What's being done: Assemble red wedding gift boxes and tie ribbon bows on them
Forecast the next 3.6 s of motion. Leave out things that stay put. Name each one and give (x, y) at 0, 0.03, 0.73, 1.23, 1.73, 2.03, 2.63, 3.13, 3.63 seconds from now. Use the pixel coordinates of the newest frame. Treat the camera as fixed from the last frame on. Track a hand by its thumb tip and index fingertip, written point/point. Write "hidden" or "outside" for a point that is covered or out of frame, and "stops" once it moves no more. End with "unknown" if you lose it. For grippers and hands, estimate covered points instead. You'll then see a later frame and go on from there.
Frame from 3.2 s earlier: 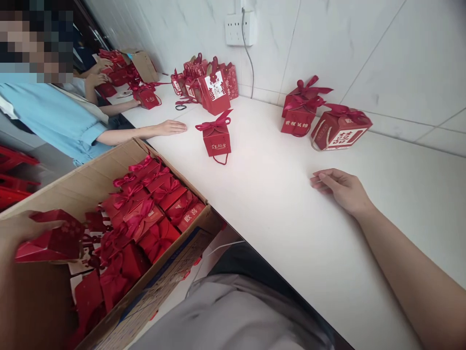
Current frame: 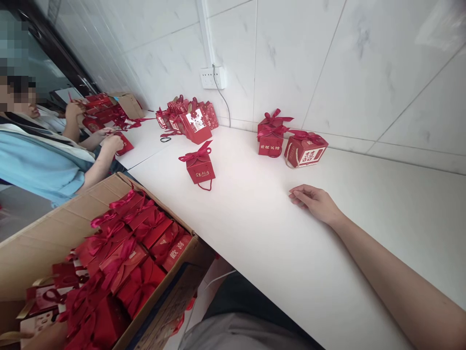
red gift box with ribbon and cord handle: (199, 165) (199, 165) (199, 165) (204, 162) (292, 184) (297, 185) (312, 202) stops
right hand: (294, 191)/(292, 194) (294, 191)/(292, 194) (294, 190)/(290, 193) (293, 189)/(289, 191) (363, 148)/(353, 149) (353, 176)/(340, 172) (368, 191)/(366, 196) (354, 190)/(354, 195) (358, 176)/(348, 182)

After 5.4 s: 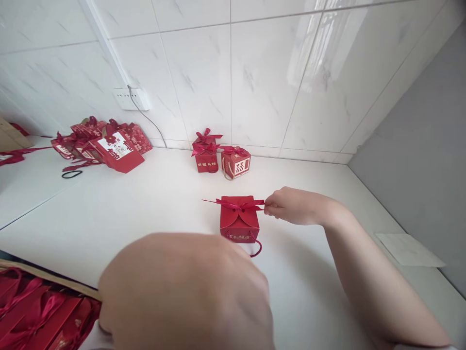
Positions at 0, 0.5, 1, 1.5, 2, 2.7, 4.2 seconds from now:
red gift box with ribbon and cord handle: (239, 219) (239, 219) (239, 221) (236, 217) (242, 215) (246, 205) (247, 222)
left hand: outside (226, 205)/(224, 209) (192, 196)/(190, 201) (150, 171)/(146, 184) (235, 169)/(231, 150) (284, 129)/(272, 133) (226, 213)/(223, 215)
right hand: (270, 208)/(284, 218) (259, 208)/(264, 213) (294, 210)/(298, 214) (323, 190)/(321, 194) (313, 167)/(302, 159) (291, 130)/(287, 123) (266, 208)/(271, 217)

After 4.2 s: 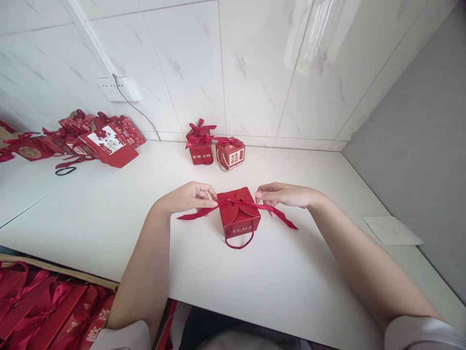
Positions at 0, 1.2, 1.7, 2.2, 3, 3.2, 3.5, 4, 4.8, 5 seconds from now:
red gift box with ribbon and cord handle: (239, 212) (241, 217) (242, 218) (243, 219) (244, 220) (244, 221) (245, 220) (243, 216) (246, 224) (247, 226)
left hand: (219, 204)/(216, 206) (221, 212)/(211, 220) (219, 213)/(216, 218) (229, 206)/(237, 205) (233, 210)/(240, 212) (238, 208)/(239, 212) (229, 206)/(238, 208) (220, 194)/(223, 199) (230, 190)/(231, 206) (237, 205)/(225, 213)
right hand: (257, 198)/(263, 206) (263, 211)/(269, 214) (263, 216)/(269, 221) (252, 203)/(263, 216) (248, 208)/(258, 214) (247, 216)/(257, 217) (250, 214)/(254, 217) (253, 212)/(256, 213) (256, 221)/(258, 222) (256, 223)/(257, 223)

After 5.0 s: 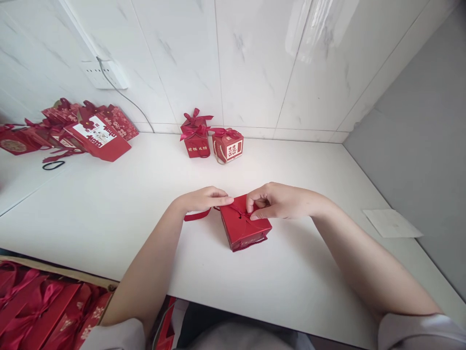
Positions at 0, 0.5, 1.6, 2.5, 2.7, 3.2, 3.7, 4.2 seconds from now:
red gift box with ribbon and cord handle: (245, 223) (244, 224) (240, 213) (239, 218) (239, 221) (242, 215) (246, 215) (243, 219)
left hand: (235, 200)/(222, 209) (229, 205)/(212, 216) (231, 202)/(221, 209) (224, 215)/(222, 217) (229, 211)/(229, 216) (223, 195)/(219, 204) (238, 198)/(238, 204) (238, 195)/(242, 198)
right hand: (255, 220)/(255, 219) (255, 220)/(253, 221) (252, 204)/(255, 208) (262, 203)/(265, 206) (267, 205)/(264, 207) (274, 200)/(272, 203) (265, 192)/(261, 195) (258, 198)/(252, 202)

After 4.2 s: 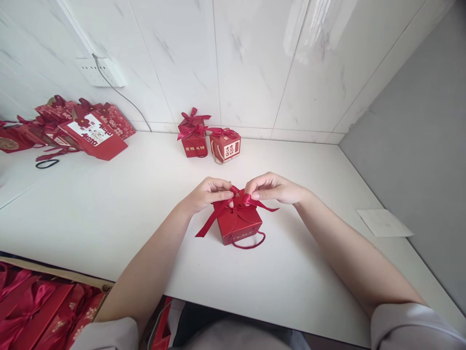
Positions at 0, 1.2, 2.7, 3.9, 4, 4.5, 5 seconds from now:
left hand: (234, 195)/(237, 198) (213, 208)/(205, 216) (232, 197)/(231, 203) (238, 207)/(238, 203) (238, 208)/(236, 205) (236, 199)/(237, 201) (237, 200)/(235, 196)
right hand: (253, 198)/(247, 202) (258, 210)/(271, 211) (259, 201)/(259, 205) (240, 201)/(226, 198) (239, 203)/(225, 199) (244, 189)/(241, 191) (235, 196)/(238, 200)

